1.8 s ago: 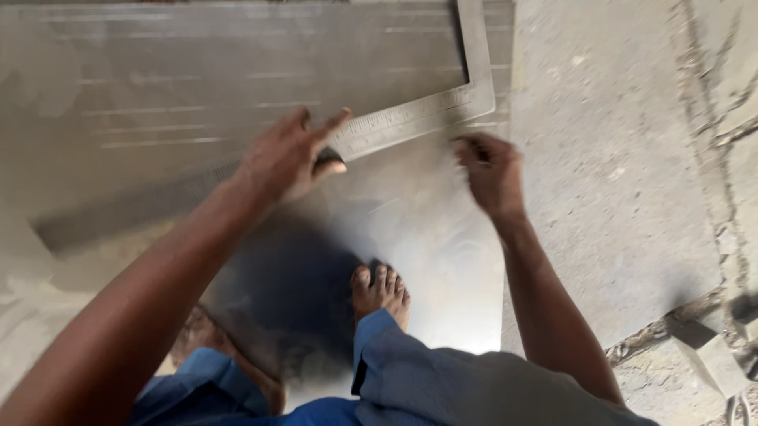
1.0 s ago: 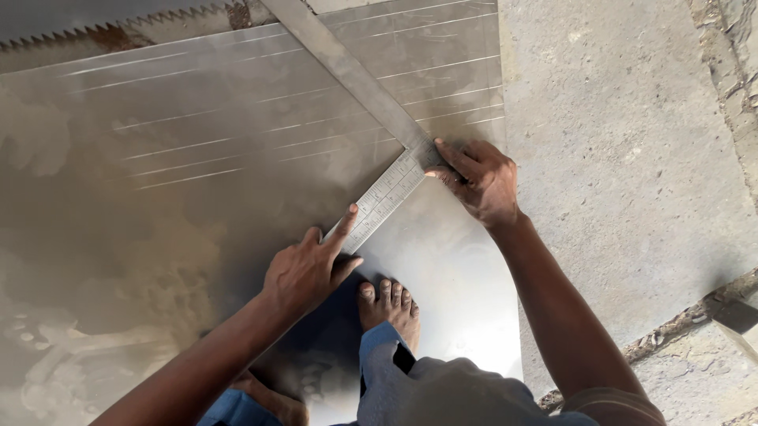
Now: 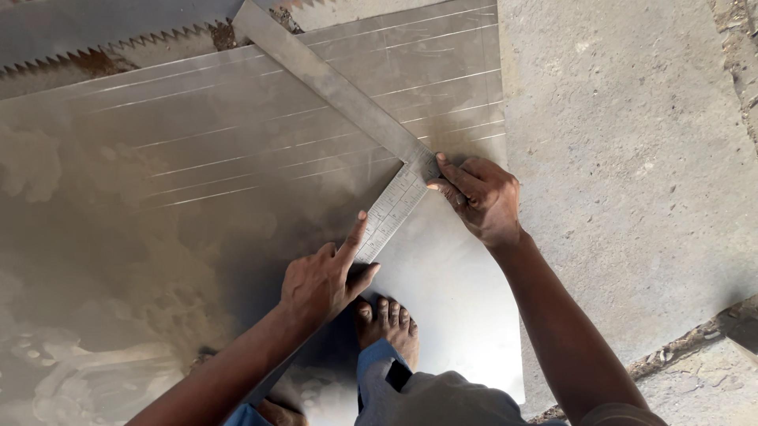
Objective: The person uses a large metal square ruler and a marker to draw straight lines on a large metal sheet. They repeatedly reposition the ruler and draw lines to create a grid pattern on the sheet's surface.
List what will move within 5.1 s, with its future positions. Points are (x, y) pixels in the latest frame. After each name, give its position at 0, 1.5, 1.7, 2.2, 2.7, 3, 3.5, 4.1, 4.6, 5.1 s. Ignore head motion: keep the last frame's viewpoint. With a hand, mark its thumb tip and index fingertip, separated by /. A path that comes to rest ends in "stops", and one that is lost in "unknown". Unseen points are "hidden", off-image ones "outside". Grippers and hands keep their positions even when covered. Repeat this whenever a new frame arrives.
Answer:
small dark marker: hidden hidden (467, 168) (474, 150) (443, 157) (445, 156) (447, 155) (442, 167) (438, 177) (440, 176)
right hand: (428, 187)/(438, 157) (431, 184)/(441, 159) (447, 170)/(450, 150) (460, 142)/(456, 133) (444, 157)/(435, 154) (402, 120)/(387, 113) (458, 153)/(441, 151) (441, 147)/(421, 133) (435, 175)/(428, 172) (440, 177)/(433, 170)

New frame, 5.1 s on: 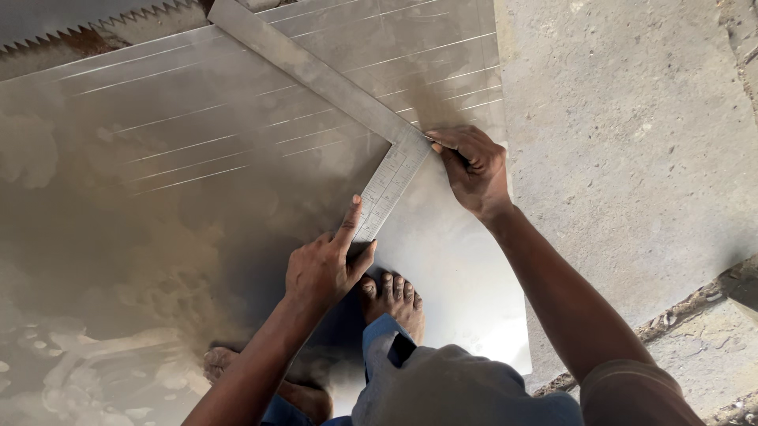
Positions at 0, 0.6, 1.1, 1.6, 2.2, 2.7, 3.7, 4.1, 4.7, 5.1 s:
large metal L-square ruler: (380, 199) (381, 198) (381, 199) (382, 198) (381, 197) (384, 195) (382, 198) (382, 197) (380, 200) (332, 220)
small dark marker: (438, 142) (483, 120) (479, 119) (476, 119) (415, 94) (355, 72) (352, 75) (440, 99) (435, 140) (365, 197)
left hand: (372, 249)/(353, 198) (371, 250)/(352, 198) (371, 249)/(353, 198) (370, 247)/(352, 196) (370, 247)/(353, 194) (370, 245)/(354, 192) (370, 246)/(354, 193) (370, 245)/(354, 191) (370, 249)/(354, 193) (325, 258)/(314, 190)
right hand: (438, 144)/(431, 136) (477, 122)/(479, 112) (474, 121)/(476, 113) (472, 121)/(473, 112) (401, 92)/(398, 88) (368, 69)/(356, 70) (367, 74)/(361, 73) (438, 102)/(430, 98) (437, 145)/(429, 141) (358, 225)/(357, 178)

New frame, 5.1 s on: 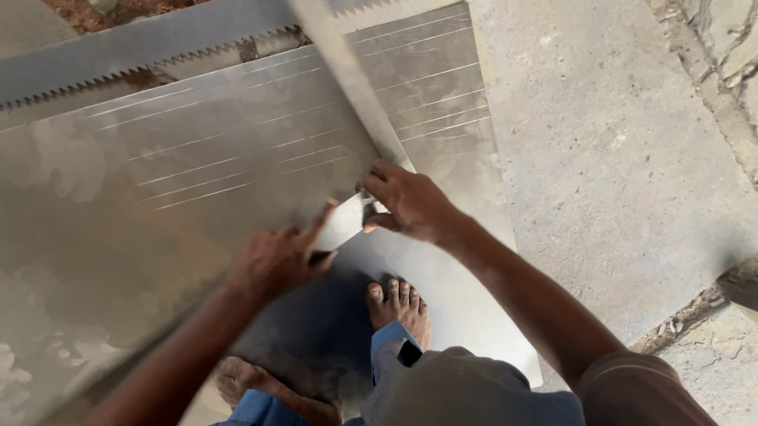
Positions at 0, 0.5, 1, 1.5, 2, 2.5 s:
large metal L-square ruler: (340, 224) (315, 196) (344, 163) (379, 137) (373, 144) (430, 154)
small dark marker: (370, 201) (405, 199) (446, 222) (483, 243) (519, 262) (523, 283)
left hand: (333, 260)/(323, 197) (217, 227)/(195, 192) (225, 132)/(213, 107) (293, 79)/(302, 31) (290, 77)/(288, 33) (372, 64)/(399, 39)
right hand: (363, 227)/(361, 185) (399, 208)/(408, 179) (518, 260)/(534, 234) (522, 249)/(534, 225) (524, 254)/(534, 229) (524, 268)/(557, 246)

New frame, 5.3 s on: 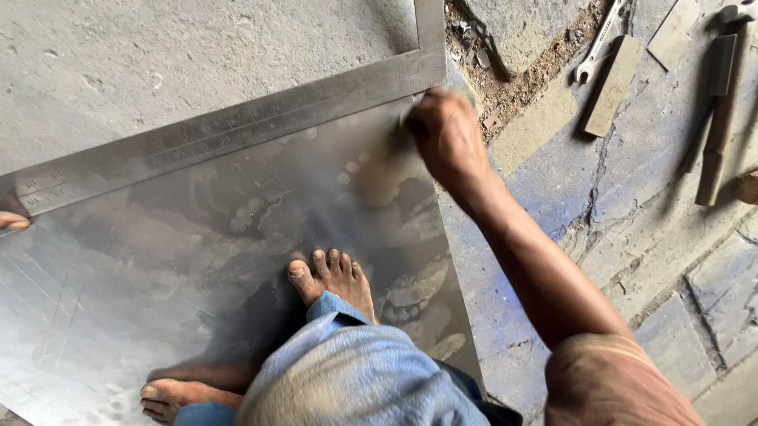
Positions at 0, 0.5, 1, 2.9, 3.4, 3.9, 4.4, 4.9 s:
large metal L-square ruler: hidden hidden hidden (203, 146) (209, 147) (239, 128) (229, 133) (237, 132)
small dark marker: (415, 112) (403, 118) (388, 116) (406, 46) (405, 47) (343, 155) (300, 160) (304, 153)
right hand: (409, 121)/(409, 123) (391, 117)/(393, 108) (387, 114)/(390, 114) (373, 60)/(372, 55) (378, 57)/(379, 41) (349, 165)/(330, 146) (292, 160)/(290, 150) (299, 155)/(297, 147)

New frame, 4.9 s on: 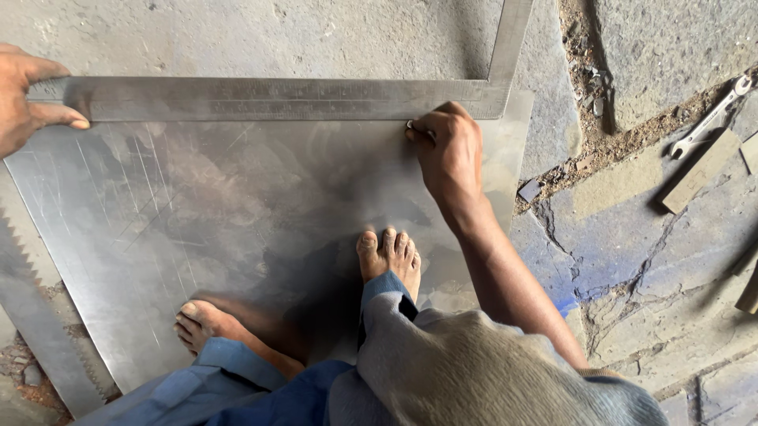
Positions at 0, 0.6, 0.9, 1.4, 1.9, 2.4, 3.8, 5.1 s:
small dark marker: (419, 130) (403, 135) (400, 131) (396, 126) (390, 130) (389, 129) (412, 131) (384, 129)
left hand: (80, 123)/(60, 82) (82, 120)/(55, 76) (79, 122)/(54, 79) (86, 117)/(57, 67) (84, 121)/(57, 76) (84, 121)/(57, 76) (82, 119)/(58, 80) (88, 121)/(59, 74)
right hand: (414, 130)/(415, 122) (392, 135)/(396, 124) (391, 130)/(393, 120) (386, 132)/(388, 123) (381, 129)/(383, 120) (380, 129)/(383, 119) (408, 138)/(409, 135) (375, 133)/(378, 121)

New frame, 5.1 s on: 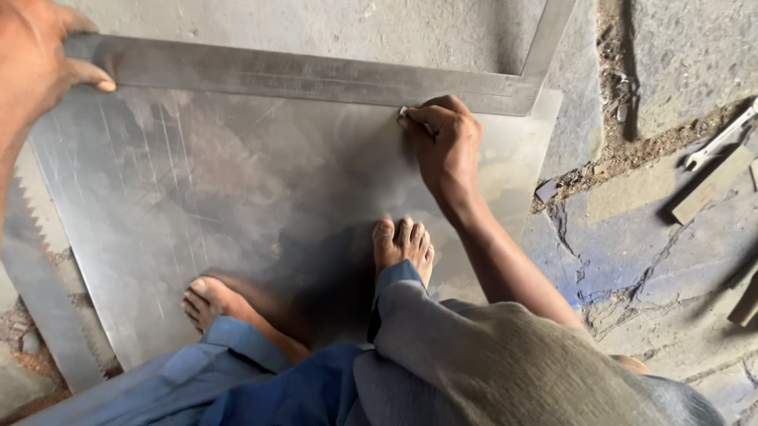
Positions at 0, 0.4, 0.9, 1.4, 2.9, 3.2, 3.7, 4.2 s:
large metal L-square ruler: (355, 82) (359, 84) (359, 78) (361, 85) (358, 82) (357, 87) (350, 93) (297, 80)
small dark marker: (416, 121) (410, 120) (403, 117) (395, 127) (370, 120) (369, 122) (565, 110) (506, 59)
left hand: (112, 88)/(86, 37) (109, 88)/(83, 34) (111, 85)/(82, 31) (117, 85)/(81, 35) (107, 81)/(75, 25) (110, 91)/(83, 45) (106, 88)/(74, 45) (198, 108)/(191, 37)
right hand: (406, 124)/(411, 113) (404, 122)/(406, 112) (393, 120)/(397, 109) (391, 138)/(390, 135) (360, 120)/(363, 111) (368, 135)/(368, 132) (541, 82)/(548, 84) (463, 63)/(472, 57)

